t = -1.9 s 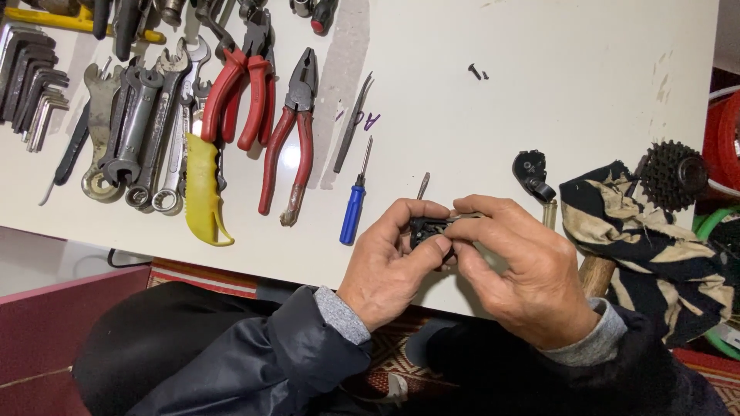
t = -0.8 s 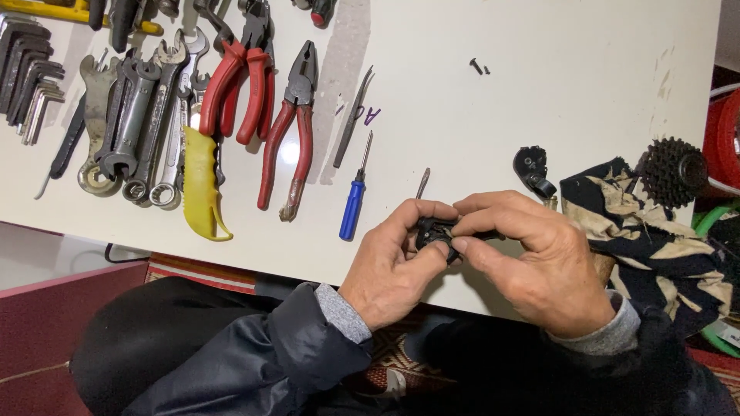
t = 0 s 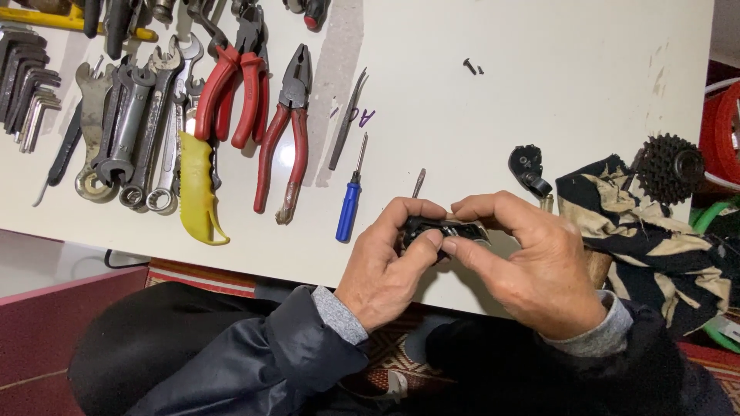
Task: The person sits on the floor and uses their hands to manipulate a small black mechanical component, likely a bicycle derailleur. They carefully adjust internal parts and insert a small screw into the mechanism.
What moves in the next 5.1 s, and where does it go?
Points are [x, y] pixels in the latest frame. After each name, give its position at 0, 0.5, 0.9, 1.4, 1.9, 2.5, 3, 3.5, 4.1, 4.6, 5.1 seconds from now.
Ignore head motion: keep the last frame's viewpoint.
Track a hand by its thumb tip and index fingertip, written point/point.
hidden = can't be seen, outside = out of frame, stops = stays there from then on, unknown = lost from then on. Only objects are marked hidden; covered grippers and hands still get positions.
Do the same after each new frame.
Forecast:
left hand: [435, 234]/[443, 218] [428, 236]/[435, 215] [429, 239]/[435, 215] [432, 237]/[436, 217] [432, 239]/[436, 217] [428, 232]/[435, 214] [425, 228]/[427, 211] [424, 227]/[429, 213] [427, 231]/[433, 215] [436, 238]/[439, 219] [433, 241]/[437, 221]
right hand: [449, 240]/[454, 215] [454, 249]/[448, 209] [457, 246]/[451, 211] [457, 244]/[454, 210] [454, 246]/[446, 211] [454, 243]/[449, 211] [449, 246]/[451, 197] [452, 250]/[449, 202] [450, 245]/[452, 208] stops

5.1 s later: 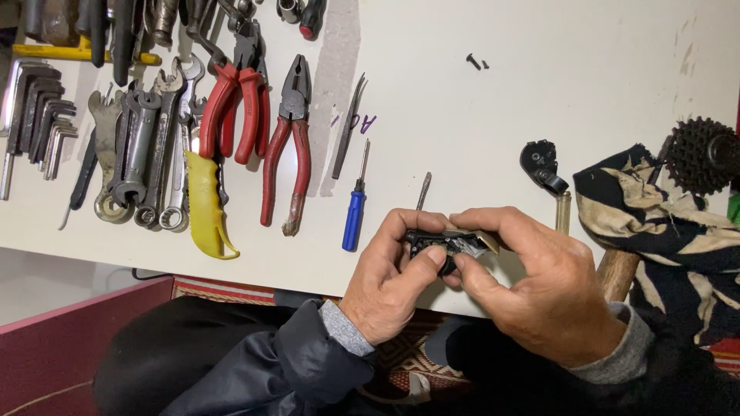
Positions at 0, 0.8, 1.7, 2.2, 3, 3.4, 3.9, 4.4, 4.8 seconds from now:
left hand: [438, 251]/[443, 229] [439, 255]/[444, 230] [436, 254]/[444, 237] [435, 254]/[445, 234] [433, 254]/[444, 234] [430, 251]/[442, 235] [435, 254]/[447, 236] [450, 270]/[446, 230] [449, 269]/[446, 235]
right hand: [461, 255]/[457, 220] [461, 257]/[457, 221] [460, 260]/[456, 229] [455, 262]/[454, 230] [450, 261]/[450, 229] [447, 265]/[445, 229] [454, 257]/[446, 231] [467, 255]/[460, 231] [462, 256]/[449, 235]

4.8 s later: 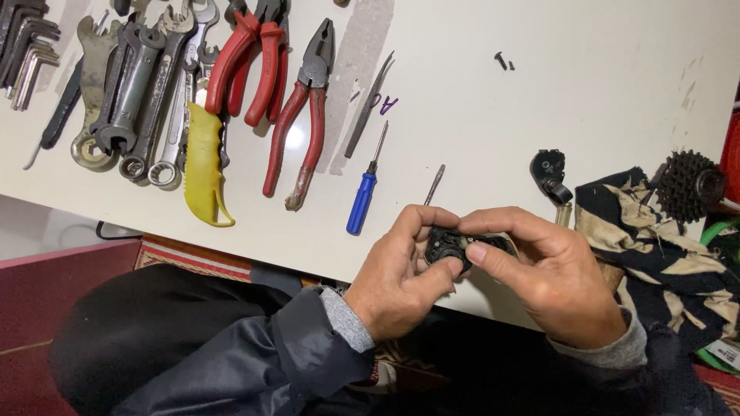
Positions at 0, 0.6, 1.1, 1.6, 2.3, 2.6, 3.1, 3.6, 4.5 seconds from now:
left hand: [459, 262]/[457, 228] [450, 257]/[459, 228] [448, 248]/[458, 226] [447, 248]/[458, 229] [453, 248]/[459, 231] [444, 241]/[454, 230] [449, 239]/[459, 228] [441, 232]/[452, 228] [447, 254]/[464, 231]
right hand: [472, 251]/[461, 228] [467, 262]/[463, 230] [468, 255]/[464, 224] [470, 257]/[460, 232] [466, 256]/[465, 225] [456, 256]/[464, 224] [471, 258]/[471, 221] [467, 258]/[468, 214] [465, 252]/[466, 222]

